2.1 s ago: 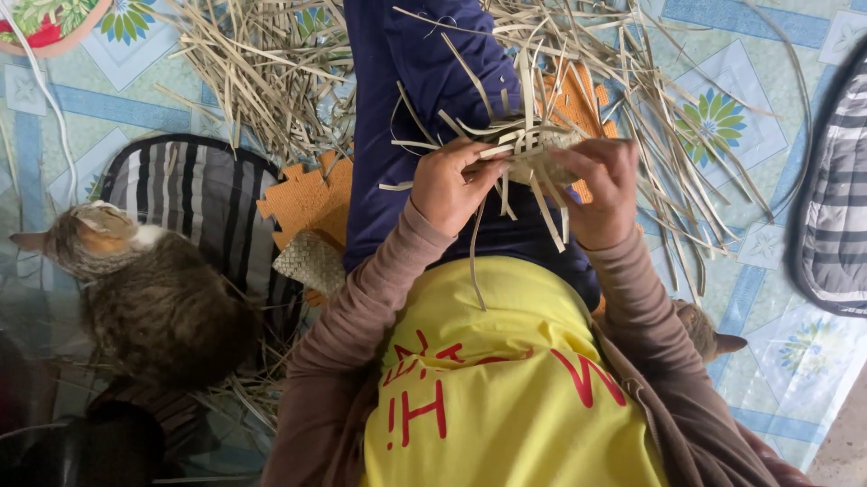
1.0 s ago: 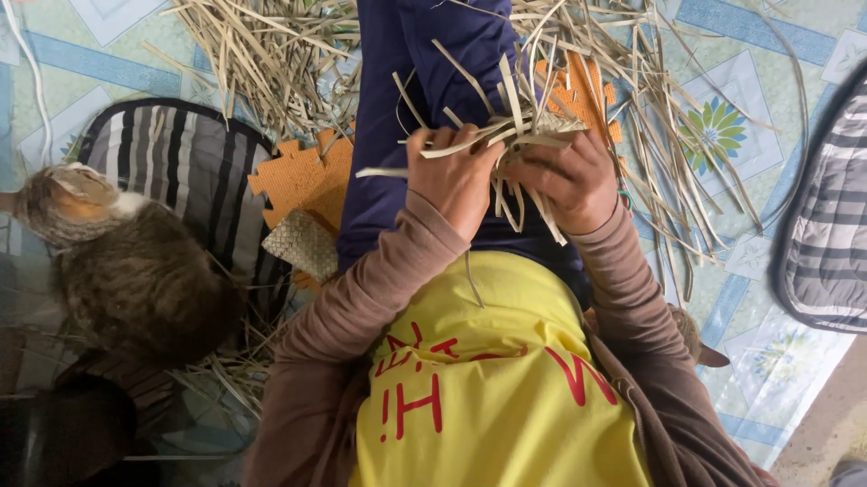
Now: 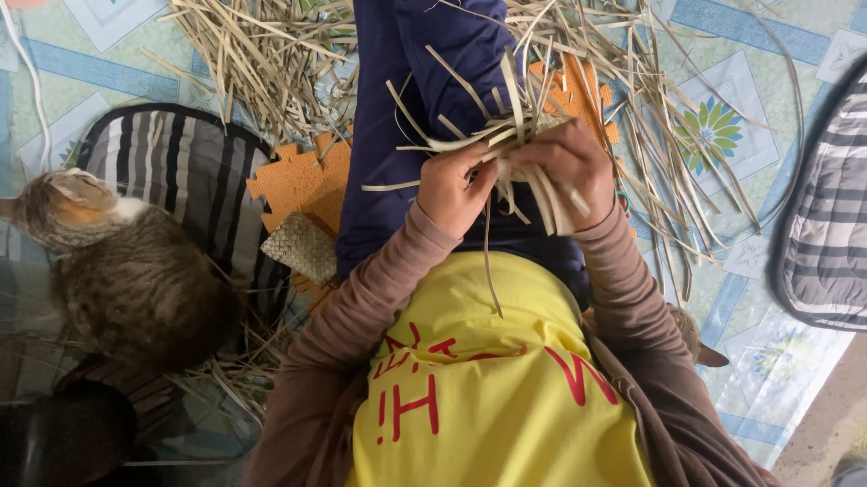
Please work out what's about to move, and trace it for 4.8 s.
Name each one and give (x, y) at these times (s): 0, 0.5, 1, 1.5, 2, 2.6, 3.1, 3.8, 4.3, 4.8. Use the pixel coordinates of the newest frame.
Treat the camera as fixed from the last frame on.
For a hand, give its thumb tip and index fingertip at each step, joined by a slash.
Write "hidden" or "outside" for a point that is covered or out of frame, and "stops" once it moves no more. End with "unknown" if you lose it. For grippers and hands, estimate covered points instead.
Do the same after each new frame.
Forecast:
left hand: (497, 157)/(503, 156) (510, 157)/(503, 150) (514, 163)/(504, 157) (529, 159)/(502, 163) (521, 167)/(501, 183) (526, 161)/(494, 163) (529, 166)/(505, 166) (524, 180)/(521, 157) (527, 165)/(507, 159) (532, 157)/(501, 169)
right hand: (513, 167)/(511, 151) (524, 157)/(518, 157) (523, 167)/(530, 173) (531, 168)/(525, 165) (528, 158)/(539, 150) (534, 181)/(522, 174) (519, 156)/(524, 151) (523, 147)/(528, 141) (529, 165)/(537, 147) (525, 159)/(524, 139)

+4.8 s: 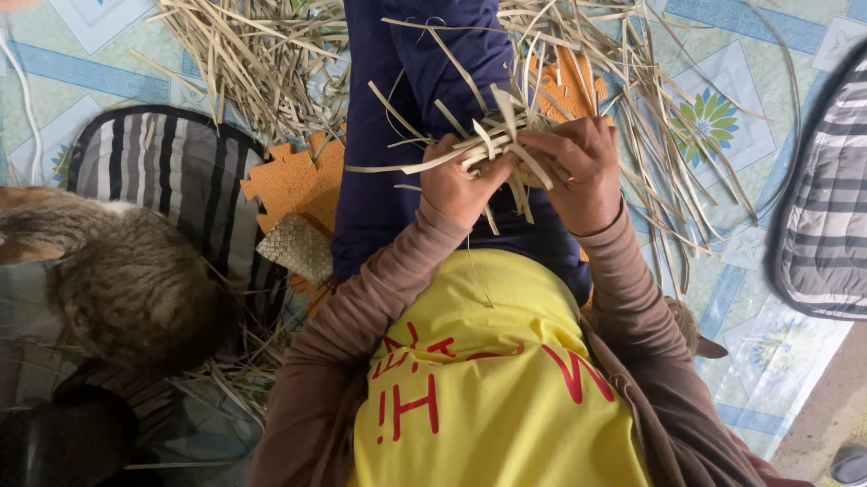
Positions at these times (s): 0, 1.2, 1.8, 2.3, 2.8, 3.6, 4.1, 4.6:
left hand: (525, 152)/(494, 164) (483, 162)/(480, 154) (493, 164)/(489, 161) (499, 154)/(484, 153) (503, 156)/(490, 155) (503, 157)/(497, 150) (514, 158)/(499, 156) (475, 166)/(475, 141)
right hand: (518, 154)/(517, 134) (512, 159)/(498, 145) (486, 174)/(497, 145) (492, 160)/(497, 147) (502, 163)/(500, 158) (502, 169)/(496, 165) (520, 170)/(505, 157) (518, 172)/(518, 160)

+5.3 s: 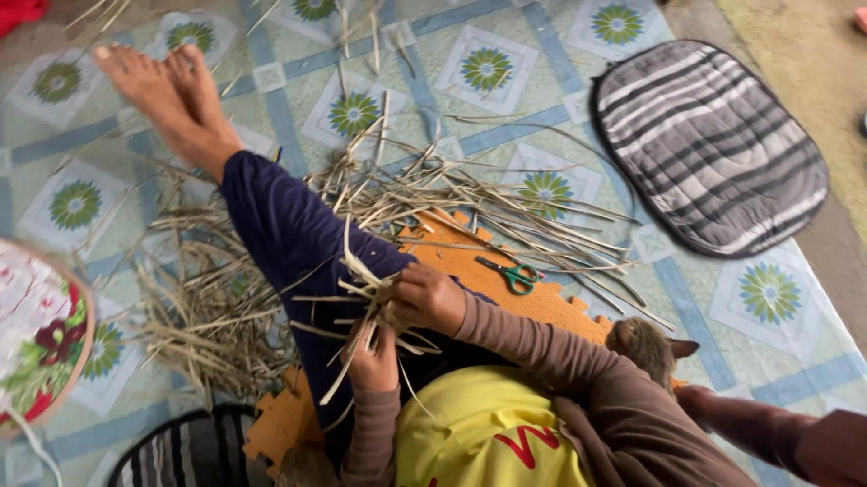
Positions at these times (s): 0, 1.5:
left hand: (387, 328)/(381, 315) (383, 303)/(380, 324)
right hand: (389, 307)/(386, 295) (398, 316)/(384, 320)

